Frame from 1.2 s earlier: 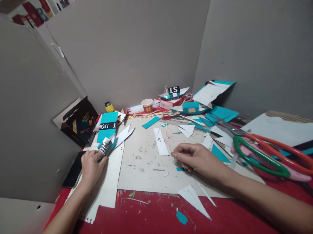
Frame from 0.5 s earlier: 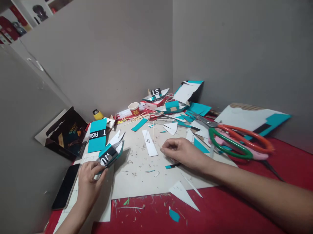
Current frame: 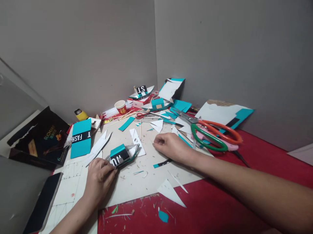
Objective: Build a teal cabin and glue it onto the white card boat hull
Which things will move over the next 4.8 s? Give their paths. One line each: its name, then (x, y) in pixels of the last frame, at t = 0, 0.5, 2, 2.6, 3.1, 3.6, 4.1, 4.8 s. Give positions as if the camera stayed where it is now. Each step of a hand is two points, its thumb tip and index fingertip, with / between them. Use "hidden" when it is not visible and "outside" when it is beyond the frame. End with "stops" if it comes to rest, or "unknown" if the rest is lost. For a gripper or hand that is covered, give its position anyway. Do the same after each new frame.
thin wooden stick: hidden hidden (141, 197) (147, 196) (147, 200) (146, 200) (145, 199) (137, 175)
left hand: (115, 169)/(116, 170) (107, 176)/(108, 170) (143, 198)/(143, 210) (145, 197)/(149, 215) (146, 198)/(144, 219) (143, 196)/(141, 208) (142, 192)/(140, 210) (132, 176)/(139, 178)
right hand: (156, 144)/(156, 148) (157, 146)/(157, 151) (150, 200)/(156, 215) (156, 200)/(158, 195) (156, 204)/(161, 213) (159, 199)/(148, 209) (188, 157)/(197, 168) (158, 185)/(166, 198)

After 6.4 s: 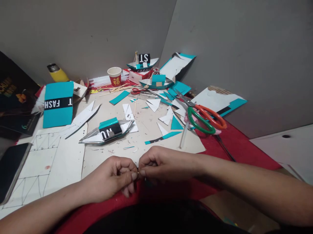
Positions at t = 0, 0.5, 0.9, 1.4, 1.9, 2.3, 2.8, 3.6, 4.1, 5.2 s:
thin wooden stick: (138, 172) (138, 173) hidden hidden hidden (137, 149) (134, 160) (135, 169) (143, 150) (142, 152)
left hand: (142, 174)/(137, 184) (141, 176)/(136, 189) (126, 162)/(125, 171) (128, 159)/(129, 163) (129, 158)/(131, 163) (137, 152)/(136, 160) (136, 158)/(131, 170) (140, 167)/(134, 177) (125, 179)/(131, 176) (126, 176)/(129, 175)
right hand: (141, 174)/(150, 184) (143, 178)/(152, 187) (132, 162)/(136, 167) (139, 129)/(139, 135) (146, 134)/(148, 136) (139, 146)/(134, 153) (140, 156)/(141, 163) (142, 171)/(140, 175) (147, 146)/(147, 152) (146, 150)/(148, 158)

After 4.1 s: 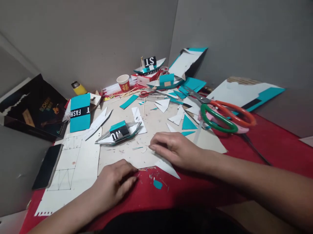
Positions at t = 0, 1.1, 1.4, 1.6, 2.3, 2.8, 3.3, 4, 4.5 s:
thin wooden stick: (148, 148) (147, 151) (148, 148) (148, 149) (148, 149) (148, 152) (146, 151) (133, 157) (131, 155)
left hand: (133, 174)/(139, 173) (137, 173)/(139, 173) (131, 162)/(131, 169) (134, 166)/(134, 170) (139, 176)/(143, 173) (140, 171)/(142, 175) (88, 150)/(87, 154) (123, 158)/(125, 156) (129, 154)/(129, 162)
right hand: (151, 145)/(153, 151) (151, 149)/(154, 157) (152, 147)/(154, 154) (152, 148)/(154, 155) (151, 150)/(155, 158) (152, 152)/(154, 158) (149, 151)/(151, 157) (136, 157)/(142, 163) (132, 156)/(138, 161)

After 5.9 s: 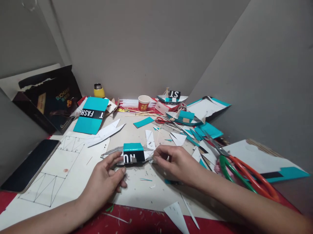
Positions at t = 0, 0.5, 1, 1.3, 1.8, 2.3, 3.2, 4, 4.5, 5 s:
thin wooden stick: (152, 158) (152, 173) (153, 196) (152, 191) (153, 213) (161, 216) hidden (146, 176) (181, 170) (170, 158)
left hand: (128, 165)/(123, 151) (138, 187)/(141, 179) unknown
right hand: (156, 156)/(158, 163) (161, 185)/(163, 195) (160, 198)/(159, 205) (158, 187)/(159, 197) (169, 219)/(167, 231) (167, 215)/(164, 223) (152, 159)/(147, 153) (142, 176)/(143, 174) (183, 166)/(182, 172) (173, 155)/(172, 155)

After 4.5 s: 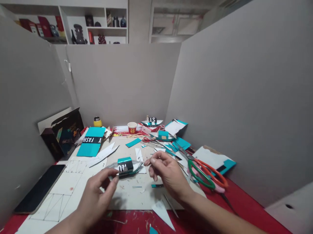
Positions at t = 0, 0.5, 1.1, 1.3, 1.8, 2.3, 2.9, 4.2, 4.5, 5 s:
white card boat with teal and black cabin: (125, 166) (125, 165) (125, 165) (126, 165) (127, 168) (128, 169) (128, 170) stops
thin wooden stick: (149, 161) (150, 162) (147, 165) (148, 164) (143, 170) (131, 176) (131, 176) hidden hidden (139, 173)
left hand: (117, 178)/(119, 175) (119, 179)/(114, 168) (124, 173)/(124, 171) (124, 174)/(126, 172) (123, 176)/(123, 170) (122, 179)/(126, 175) (123, 179)/(125, 178) (127, 177)/(128, 172) (128, 178)/(129, 171) (127, 178)/(129, 174)
right hand: (148, 157)/(151, 163) (151, 159)/(152, 160) (149, 164)/(149, 166) (149, 163)/(150, 166) (146, 170)/(146, 173) (136, 175)/(135, 179) (136, 175)/(135, 179) (139, 171)/(138, 174) (134, 173)/(136, 174) (143, 171)/(143, 176)

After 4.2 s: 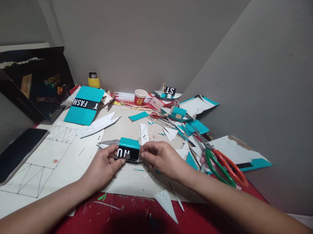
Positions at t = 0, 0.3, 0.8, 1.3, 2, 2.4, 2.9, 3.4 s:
white card boat with teal and black cabin: (129, 150) (128, 150) (128, 150) (128, 150) (124, 146) (121, 146) (141, 160) (142, 168)
left hand: (126, 160)/(127, 152) (126, 161)/(128, 151) (126, 161)/(128, 155) (127, 160)/(129, 156) (124, 151)/(125, 149) (118, 145)/(119, 146) (116, 143)/(124, 153) (141, 163)/(134, 180)
right hand: (142, 155)/(141, 160) (136, 156)/(138, 159) (151, 159)/(149, 164) (146, 160)/(146, 163) (146, 154)/(146, 156) (156, 149)/(148, 142) (153, 150)/(149, 158) (176, 157)/(168, 160)

